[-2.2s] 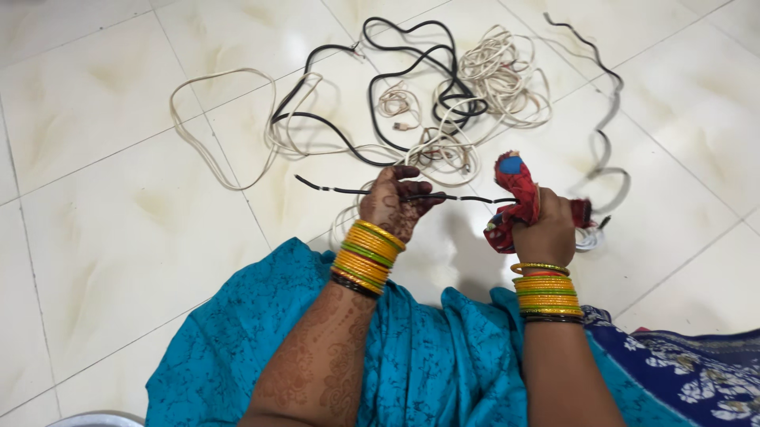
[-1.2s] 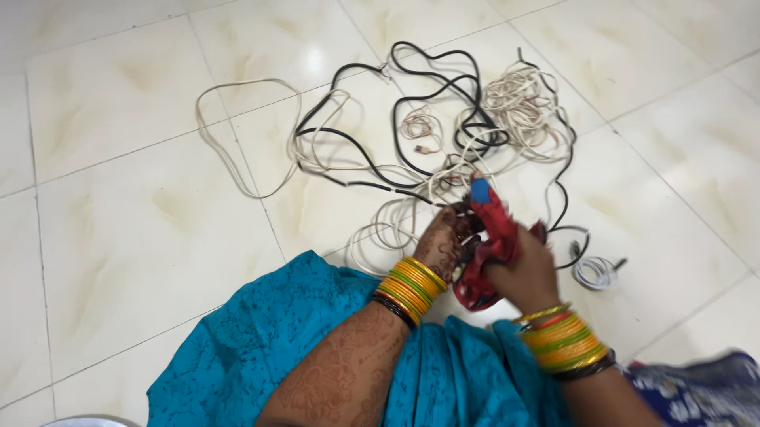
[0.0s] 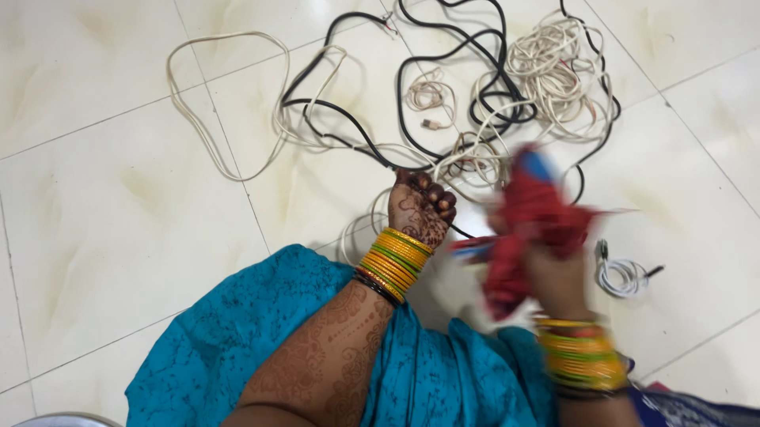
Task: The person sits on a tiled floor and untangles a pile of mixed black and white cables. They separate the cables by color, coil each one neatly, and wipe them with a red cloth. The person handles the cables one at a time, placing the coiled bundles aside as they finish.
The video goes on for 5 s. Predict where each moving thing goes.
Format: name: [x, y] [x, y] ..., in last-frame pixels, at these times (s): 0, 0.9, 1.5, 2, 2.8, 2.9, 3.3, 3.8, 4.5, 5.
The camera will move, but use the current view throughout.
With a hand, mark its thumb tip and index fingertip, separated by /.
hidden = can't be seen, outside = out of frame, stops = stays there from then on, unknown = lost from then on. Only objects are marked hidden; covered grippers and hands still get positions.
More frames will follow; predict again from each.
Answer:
red patterned cloth: [531, 228] [498, 233] [484, 238] [532, 236] [458, 274] [459, 272] [490, 259] [481, 263] [465, 267] [465, 269]
black cable with white marks: [461, 231] [466, 224] [457, 208] [447, 235] [441, 233] [434, 228] [394, 199] [386, 197] [374, 162] [373, 152]
left hand: [401, 164]/[424, 183] [404, 161]/[421, 190] [407, 171]/[442, 190] [365, 156]/[400, 188] [363, 145]/[394, 194] [338, 141]/[375, 178] [247, 144]/[295, 165] [290, 137]/[321, 144] [363, 154]/[396, 167] [369, 157]/[413, 167]
right hand: [523, 245]/[529, 220] [491, 234]/[500, 216] [472, 244]/[479, 221] [545, 225]/[547, 191] [459, 251]/[463, 233] [468, 255]/[468, 233] [510, 243]/[509, 225] [499, 244]/[500, 230] [481, 249]/[480, 233] [480, 251]/[481, 233]

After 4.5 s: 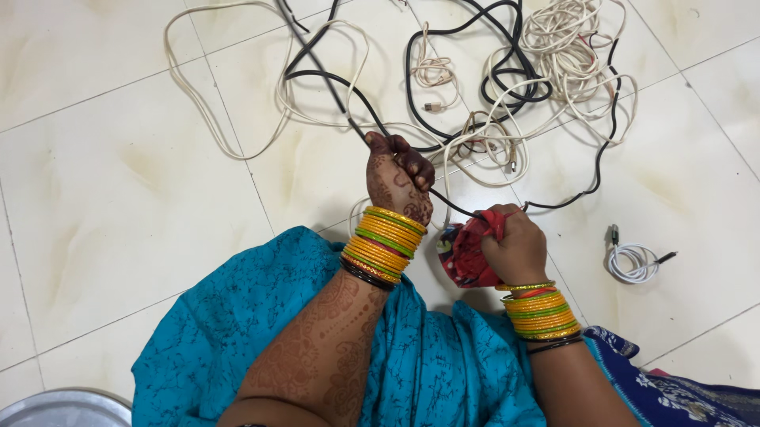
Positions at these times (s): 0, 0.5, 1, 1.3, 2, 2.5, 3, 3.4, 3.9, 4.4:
red patterned cloth: [470, 250] [470, 253] [469, 241] [497, 235] [477, 243] [500, 248] [461, 258] [448, 271] [442, 277] [459, 274]
black cable with white marks: [378, 142] [376, 132] [409, 133] [363, 121] [351, 114] [304, 89] [322, 99] [392, 88] [377, 84] [390, 79]
left hand: [366, 134]/[400, 147] [373, 136]/[418, 148] [409, 154]/[435, 186] [365, 131]/[397, 165] [356, 125]/[390, 163] [318, 105]/[358, 145] [425, 134]/[444, 144] [415, 150]/[423, 150] [406, 132]/[419, 170] [423, 145]/[420, 140]
right hand: [487, 232]/[486, 216] [486, 234]/[486, 217] [471, 236]/[472, 211] [517, 213]/[527, 187] [487, 228]/[504, 179] [513, 230]/[520, 214] [474, 234]/[480, 222] [460, 245]/[472, 238] [449, 253]/[462, 246] [466, 251]/[476, 239]

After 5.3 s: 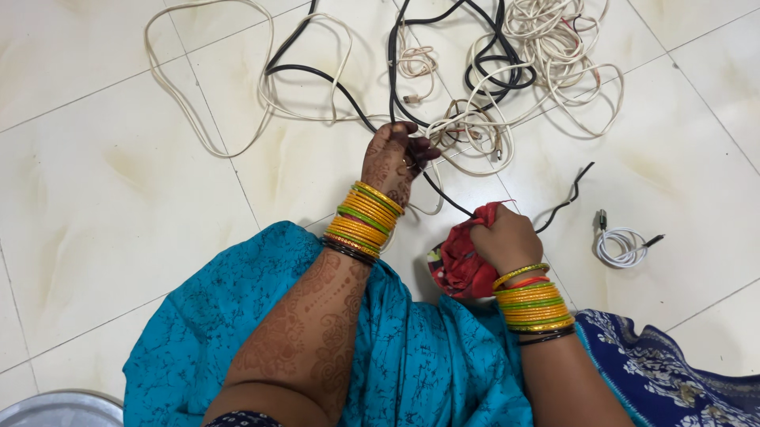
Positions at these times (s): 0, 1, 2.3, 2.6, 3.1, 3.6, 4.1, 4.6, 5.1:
red patterned cloth: [463, 255] [454, 241] [457, 233] [455, 239] [457, 244] [447, 240] [488, 229] [455, 245] [451, 248]
black cable with white marks: [393, 71] [399, 76] [320, 69] [272, 57] [420, 59] [345, 62] [277, 66] [306, 66] [341, 67]
left hand: [398, 130]/[408, 129] [422, 134]/[449, 144] [359, 114]/[384, 133] [316, 98]/[343, 115] [434, 147]/[452, 173] [392, 135]/[416, 171] [310, 111]/[345, 140] [348, 113]/[378, 139] [446, 148]/[457, 164]
right hand: [479, 229]/[487, 223] [469, 213]/[476, 205] [460, 218]/[471, 204] [462, 221]/[476, 209] [459, 214]/[467, 205] [442, 224]/[455, 203] [486, 211]/[489, 194] [453, 219]/[464, 214] [446, 234]/[455, 214]

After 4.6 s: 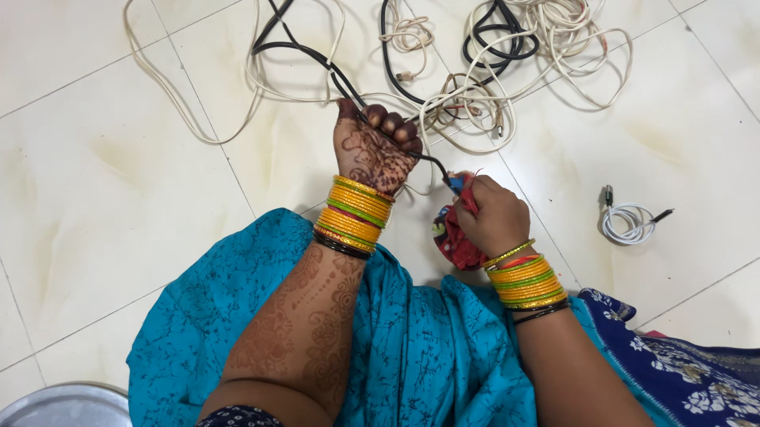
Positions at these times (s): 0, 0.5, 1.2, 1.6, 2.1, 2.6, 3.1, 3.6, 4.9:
red patterned cloth: [458, 230] [454, 233] [431, 240] [434, 239] [449, 239] [472, 204] [452, 226] [451, 236] [433, 239]
black cable with white marks: [297, 45] [334, 46] [310, 116] [312, 107] [309, 95] [314, 104] [327, 99] [341, 84] [331, 65]
left hand: [343, 95]/[376, 122] [447, 129]/[458, 146] [391, 124]/[408, 129] [403, 118]/[424, 129] [404, 110]/[435, 123] [410, 110]/[445, 117] [460, 135]/[472, 137] [472, 180]/[476, 157] [451, 130]/[462, 135]
right hand: [455, 203]/[467, 197] [448, 218]/[458, 198] [431, 200]/[443, 205] [435, 202]/[445, 200] [448, 210]/[463, 205] [491, 198]/[502, 154] [470, 196]/[472, 197] [463, 204]/[466, 204] [452, 199]/[452, 198]

